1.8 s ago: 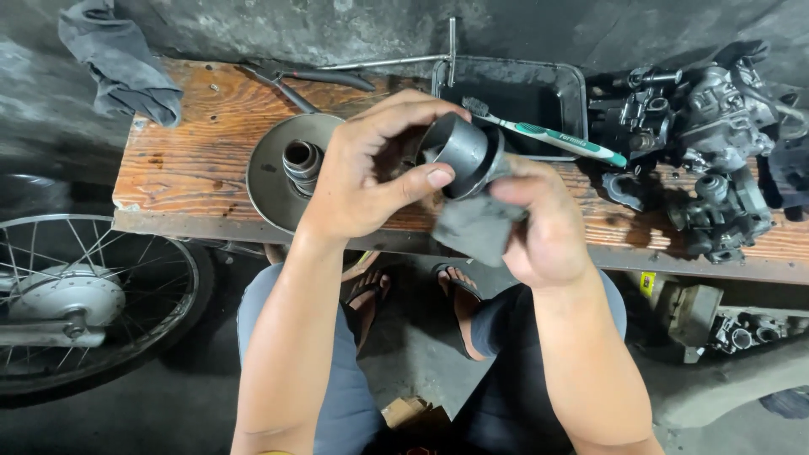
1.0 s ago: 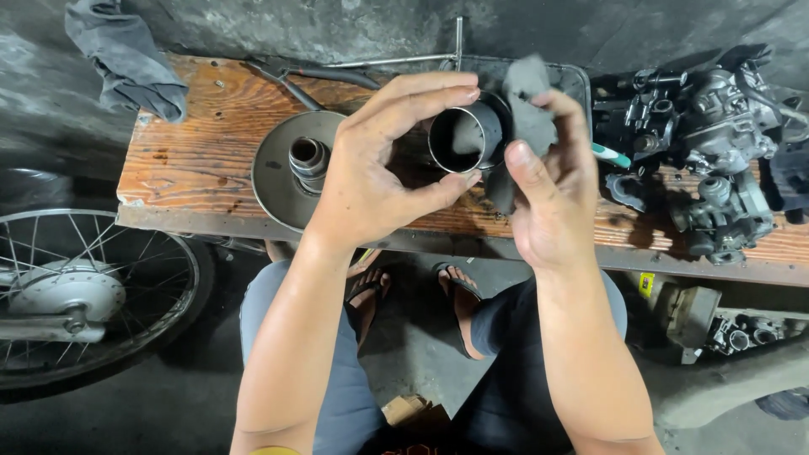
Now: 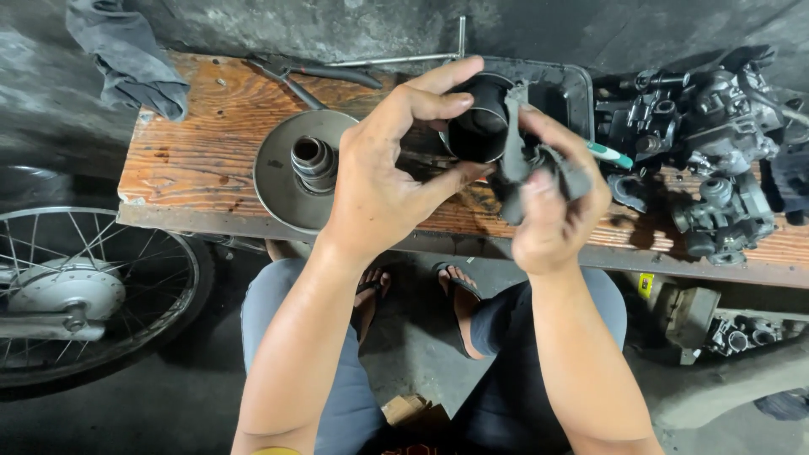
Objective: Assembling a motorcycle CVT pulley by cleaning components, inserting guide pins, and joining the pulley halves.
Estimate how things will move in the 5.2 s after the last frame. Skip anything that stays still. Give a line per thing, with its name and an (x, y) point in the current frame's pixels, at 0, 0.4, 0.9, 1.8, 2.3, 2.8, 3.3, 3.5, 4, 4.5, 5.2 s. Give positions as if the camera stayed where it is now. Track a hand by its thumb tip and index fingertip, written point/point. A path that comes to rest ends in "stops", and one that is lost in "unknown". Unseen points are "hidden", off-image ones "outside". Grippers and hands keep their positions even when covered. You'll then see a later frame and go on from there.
black flanged metal sleeve: (479, 123) (488, 146) (478, 146) (494, 149) (494, 150) (529, 170) (531, 167) (532, 170) (530, 163) (514, 151) (516, 122)
small stained gray-green rag: (531, 162) (530, 160) (519, 171) (516, 193) (491, 194) (551, 190) (552, 184) (551, 184) (539, 120) (547, 120) (567, 80)
left hand: (491, 162)/(459, 111) (483, 182)/(474, 143) (474, 184)/(465, 149) (488, 181)/(488, 106) (497, 183)/(497, 111) (529, 188)/(546, 136) (523, 178)/(546, 129) (515, 175)/(543, 132) (529, 187)/(517, 144) (508, 169)/(518, 121) (524, 166)/(454, 149)
right hand: (536, 167)/(530, 124) (542, 144)/(542, 123) (517, 139)/(525, 121) (532, 145)/(533, 125) (530, 157)/(529, 135) (568, 147)/(590, 152) (557, 153)/(577, 145) (560, 143)/(582, 145) (573, 136)/(557, 120) (532, 151)/(565, 144) (618, 127)/(580, 103)

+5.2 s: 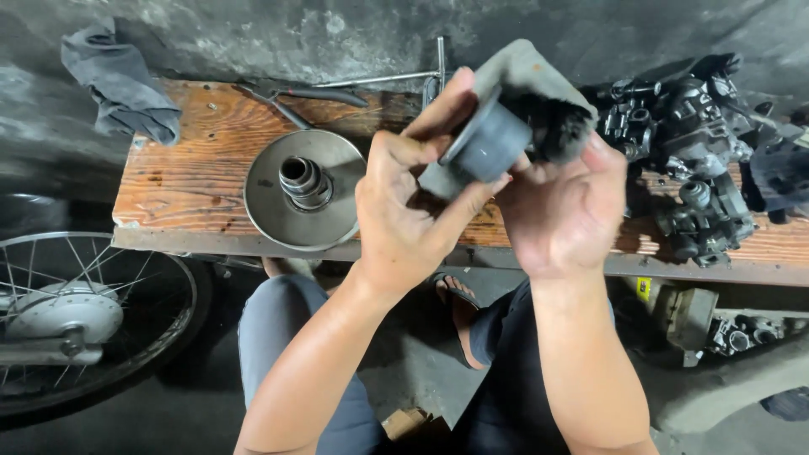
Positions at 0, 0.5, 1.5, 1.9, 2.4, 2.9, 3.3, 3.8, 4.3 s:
black flanged metal sleeve: (487, 138) (466, 143) (498, 167) (503, 173) (500, 172) (484, 171) (437, 132) (423, 129) (434, 118)
small stained gray-green rag: (537, 95) (496, 134) (520, 139) (522, 146) (523, 164) (515, 191) (493, 156) (555, 122) (480, 160)
left hand: (498, 179)/(430, 166) (459, 190)/(429, 177) (491, 210)/(480, 199) (499, 215)/(484, 202) (500, 207)/(488, 202) (481, 209)/(467, 201) (443, 172)/(433, 167) (388, 156)/(385, 153) (387, 141)/(397, 142)
right hand: (588, 137)/(551, 116) (482, 183)/(522, 157) (530, 167)/(530, 154) (549, 158)/(529, 144) (554, 165)/(529, 139) (565, 127)/(507, 129) (574, 146)/(530, 106) (588, 129)/(566, 94) (490, 161)/(509, 105)

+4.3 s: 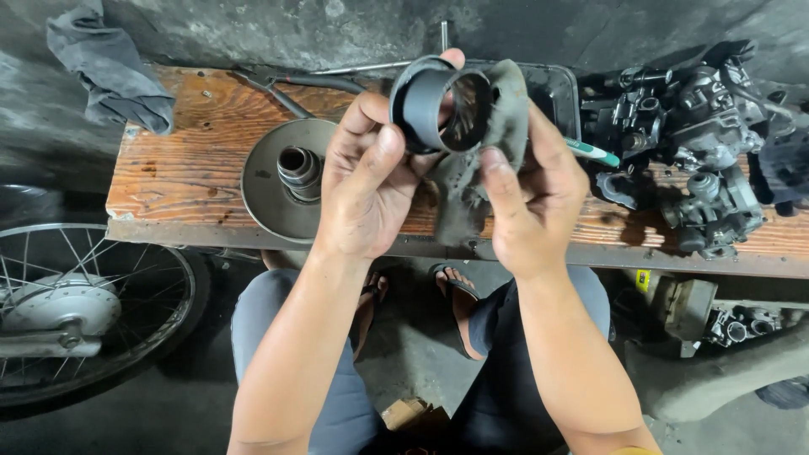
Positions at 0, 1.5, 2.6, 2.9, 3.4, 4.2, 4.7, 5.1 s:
black flanged metal sleeve: (440, 107) (445, 114) (454, 131) (447, 129) (457, 130) (453, 131) (451, 131) (400, 97)
small stained gray-green rag: (487, 152) (498, 171) (481, 193) (485, 187) (489, 187) (479, 192) (478, 192) (468, 174)
left hand: (391, 132)/(401, 133) (421, 165)/(410, 158) (442, 167)/(403, 87) (441, 180)/(419, 100) (450, 183)/(431, 108) (443, 182)/(427, 92) (441, 176)/(425, 91) (402, 146)/(366, 50)
right hand: (497, 153)/(517, 94) (477, 149)/(483, 139) (451, 176)/(463, 173) (457, 167)/(468, 166) (465, 166)/(476, 165) (457, 166)/(468, 171) (447, 167)/(459, 171) (471, 151)/(506, 147)

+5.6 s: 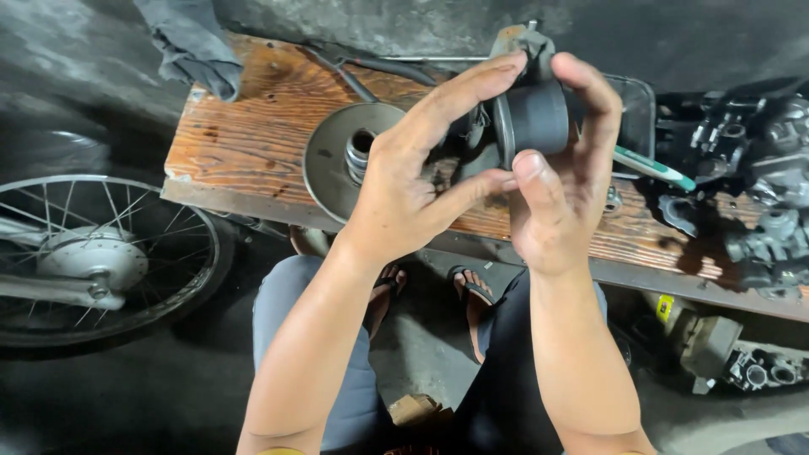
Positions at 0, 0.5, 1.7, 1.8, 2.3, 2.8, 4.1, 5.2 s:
black flanged metal sleeve: (533, 123) (479, 103) (360, 147) (361, 149) (359, 156) (366, 154) (361, 151) hidden
small stained gray-green rag: (508, 76) (423, 59) (319, 65) stops
metal CVT pulley assembly: (362, 162) (362, 162) (362, 162) (362, 162) (362, 162) (362, 162) (359, 163) (584, 192)
left hand: (521, 170)/(510, 79) (393, 88)/(395, 61) (310, 81)/(322, 65) (321, 94)/(326, 69) (325, 109)/(328, 80) (365, 182)/(359, 132) (281, 136)/(277, 115) (571, 285)/(577, 86)
right hand: (524, 162)/(567, 73) (497, 113)/(481, 40) (353, 172)/(366, 116) (354, 178)/(367, 122) (343, 182)/(362, 127) (360, 182)/(376, 132) (336, 164)/(345, 129) (585, 282)/(622, 98)

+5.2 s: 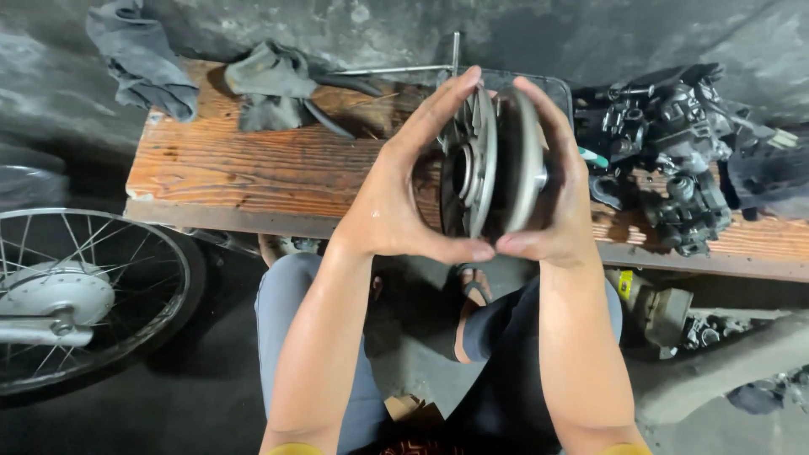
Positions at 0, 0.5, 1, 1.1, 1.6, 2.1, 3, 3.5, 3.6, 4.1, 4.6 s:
black flanged metal sleeve: hidden (543, 181) (576, 178) (582, 177) (572, 191) (592, 177) (571, 190) (571, 189) (592, 182) (584, 183) (599, 185)
metal CVT pulley assembly: (496, 164) (509, 171) (527, 176) (532, 174) (538, 179) (544, 169) (536, 182) (535, 180) (547, 174) (539, 177) (554, 184)
left hand: (495, 244)/(474, 77) (493, 259)/(496, 95) (515, 260)/(510, 95) (519, 261)/(515, 95) (528, 256)/(528, 98) (524, 267)/(518, 100) (529, 234)/(528, 110) (523, 245)/(519, 104) (538, 250)/(522, 98) (531, 260)/(515, 99) (533, 275)/(517, 104)
right hand: (503, 238)/(518, 86) (513, 266)/(542, 96) (551, 232)/(556, 98) (550, 239)/(565, 100) (540, 255)/(570, 108) (567, 239)/(574, 109) (526, 278)/(563, 125) (519, 274)/(562, 133) (543, 256)/(570, 123) (535, 262)/(568, 128) (547, 267)/(571, 135)

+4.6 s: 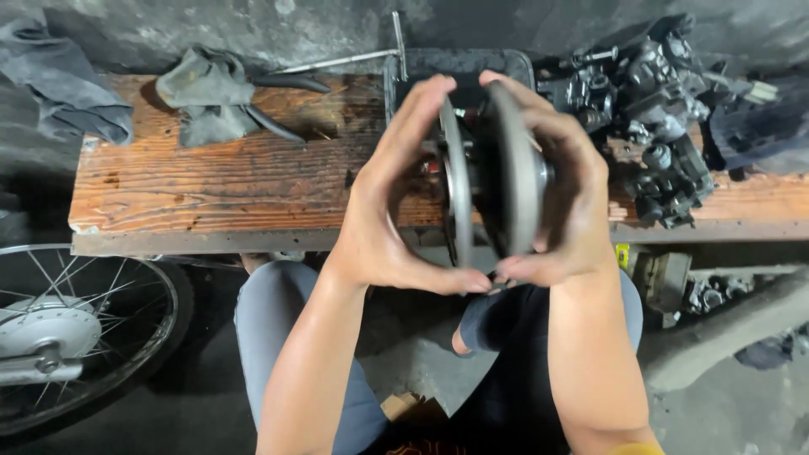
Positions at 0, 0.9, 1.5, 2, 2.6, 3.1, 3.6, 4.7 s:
black flanged metal sleeve: (541, 173) (499, 177) (504, 168) (484, 171) (432, 145) (342, 165) (274, 181) (93, 166)
metal CVT pulley assembly: (493, 177) (459, 171) (461, 160) (444, 164) (389, 150) (418, 153) (253, 193) (94, 167)
left hand: (482, 280)/(441, 89) (445, 249)/(441, 82) (471, 239)/(433, 73) (439, 227)/(426, 80) (409, 231)/(335, 65) (325, 189)/(310, 89) (225, 212)/(225, 195) (63, 200)/(54, 188)
right hand: (494, 270)/(505, 119) (458, 280)/(473, 124) (473, 252)/(484, 118) (465, 277)/(466, 119) (475, 177)/(447, 109) (429, 114)/(402, 122) (278, 149)/(286, 158) (141, 211)/(144, 209)

